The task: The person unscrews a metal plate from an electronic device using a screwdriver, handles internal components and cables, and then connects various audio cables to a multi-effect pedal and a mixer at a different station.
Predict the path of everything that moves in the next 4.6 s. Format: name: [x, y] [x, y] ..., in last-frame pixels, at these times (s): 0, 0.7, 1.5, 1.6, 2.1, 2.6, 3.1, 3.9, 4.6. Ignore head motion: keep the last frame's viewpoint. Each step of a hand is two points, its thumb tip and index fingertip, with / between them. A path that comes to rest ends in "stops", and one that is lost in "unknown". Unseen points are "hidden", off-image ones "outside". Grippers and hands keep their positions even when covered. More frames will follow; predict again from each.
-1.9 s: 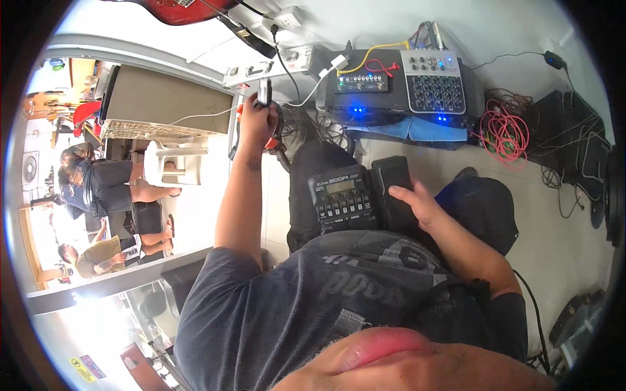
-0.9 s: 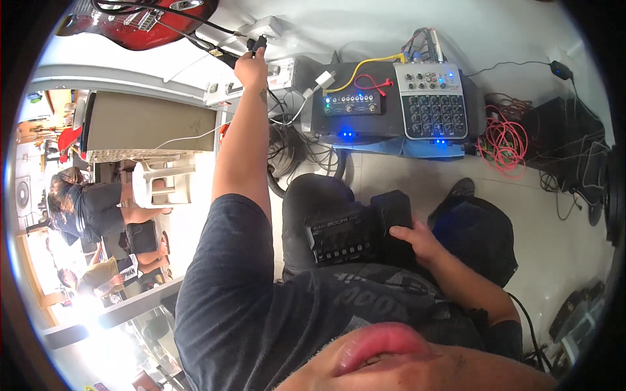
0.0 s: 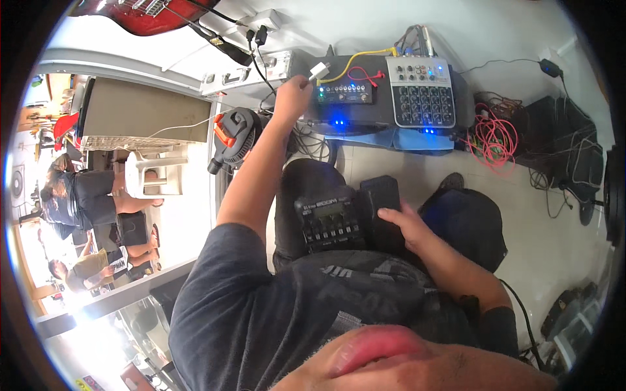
black Zoom multi-effect pedal: [350, 217] [347, 215] [347, 214] [347, 213] [346, 212] [380, 118] [376, 107] [378, 116] [377, 116]
yellow patch cable: [355, 55] [355, 55] [354, 50] [354, 49] [349, 46] [354, 50] [345, 44] [357, 43] [358, 42]
left hand: [310, 83]/[305, 81] [320, 73]/[317, 72] [324, 70]/[323, 69] [324, 70]/[323, 67] [311, 68]/[309, 63] [317, 60]/[319, 59] [317, 62]/[316, 55] [357, 64]/[356, 59] [344, 57]/[342, 52]
right hand: [380, 209]/[375, 195] [378, 215]/[374, 190] [377, 214]/[371, 188] [377, 214]/[372, 188] [378, 215]/[375, 187] [407, 130]/[414, 101] [401, 120]/[411, 93] [402, 129]/[411, 99] [403, 129]/[412, 99]

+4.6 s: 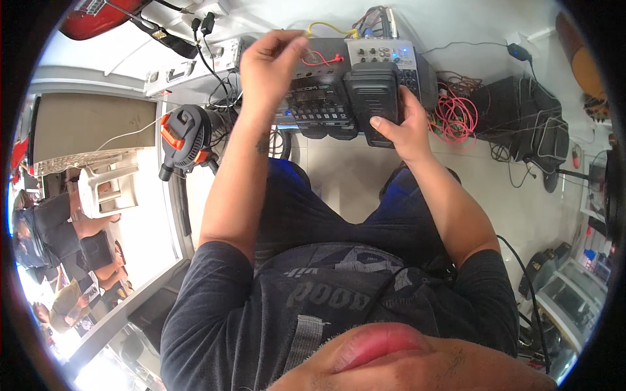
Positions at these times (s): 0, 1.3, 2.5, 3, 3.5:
black Zoom multi-effect pedal: [342, 104] [346, 103] [353, 107] [359, 107] [365, 109]
yellow patch cable: [325, 23] [321, 23] [313, 33] [312, 38] [312, 38]
left hand: [307, 40]/[305, 35] [278, 34]/[279, 32] [298, 80]/[291, 59] [209, 97]/[210, 95] [239, 108]/[235, 107]
right hand: [372, 117]/[381, 84] [376, 119]/[383, 87] [389, 108]/[389, 86] [398, 107]/[394, 86] [402, 108]/[396, 89]

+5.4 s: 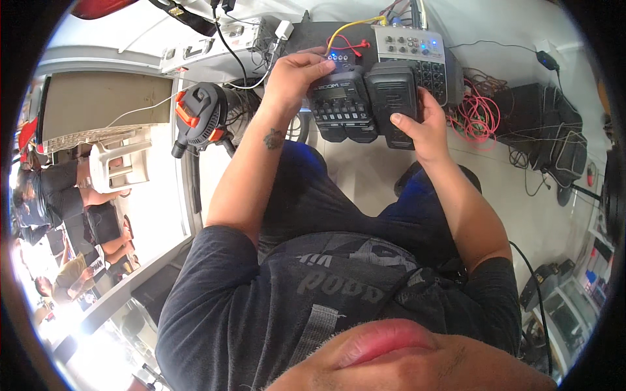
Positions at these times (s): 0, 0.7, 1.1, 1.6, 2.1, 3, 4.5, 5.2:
black Zoom multi-effect pedal: [364, 104] [363, 101] [339, 87] [326, 68] stops
left hand: [330, 62]/[331, 62] [304, 65]/[310, 54] [282, 74]/[295, 70] [277, 55]/[281, 60] [282, 55]/[282, 52] [284, 72]/[278, 60] [288, 72]/[279, 59] [391, 174]/[385, 167]
right hand: [393, 113]/[399, 84] [397, 105]/[401, 81] [374, 85]/[376, 67] [352, 62]/[359, 57] [353, 59]/[379, 54] [350, 78]/[369, 51] [360, 98]/[360, 78] [386, 148]/[382, 135]

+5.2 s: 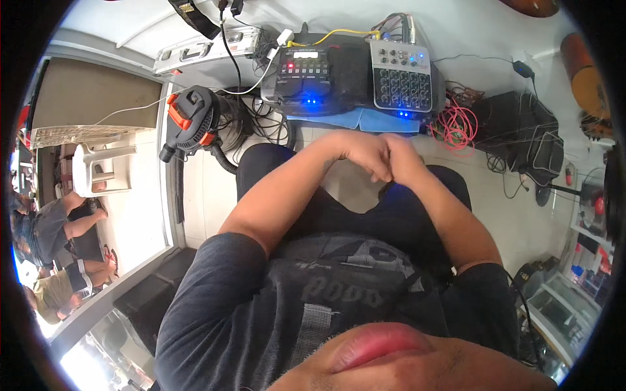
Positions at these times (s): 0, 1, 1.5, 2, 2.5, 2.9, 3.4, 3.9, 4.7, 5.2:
pink instrument cable: [456, 124] [456, 124] [456, 124] [456, 124] [453, 125] [450, 124] [461, 123] [484, 148] [465, 167] [427, 166]
left hand: [385, 175]/[378, 170] [376, 185]/[379, 177] [365, 191]/[363, 184] [366, 195]/[363, 184] [368, 195]/[365, 186] [373, 193]/[370, 185] [374, 192]/[373, 184] [417, 174]/[417, 168] [429, 145]/[425, 150] [387, 126]/[404, 117]
right hand: [379, 152]/[374, 140] [391, 165]/[390, 165] [382, 170]/[384, 174] [462, 137]/[463, 141] [427, 140]/[427, 137] [423, 136]/[425, 133] [457, 131]/[461, 131] [508, 149]/[505, 150] [544, 160]/[539, 155] [554, 154]/[541, 136]

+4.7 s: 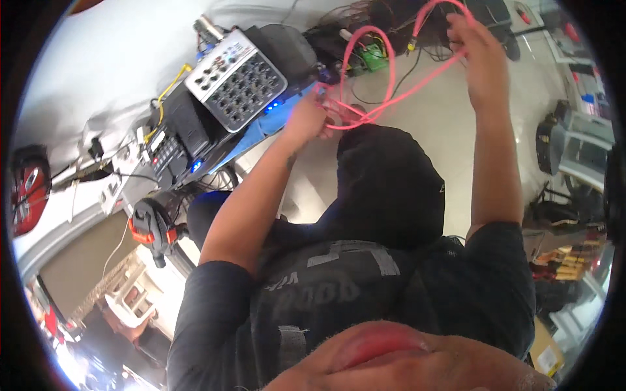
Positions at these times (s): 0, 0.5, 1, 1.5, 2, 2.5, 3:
black Zoom multi-effect pedal: [176, 137] [176, 137] [176, 137] [176, 137] [183, 146] [189, 142] [188, 140]
pink instrument cable: [372, 106] [277, 186] [235, 182] [229, 167] [222, 169] [230, 169] [236, 169]
left hand: [329, 104]/[331, 110] [218, 178]/[218, 161] [122, 145]/[125, 139] [121, 118]/[127, 113] [132, 112]/[137, 118] [140, 108]/[144, 115] [152, 109]/[151, 114]
right hand: [464, 23]/[453, 20] [458, 10]/outside [194, 40]/[196, 38] [205, 134]/[208, 105] [217, 146]/[215, 122] stops

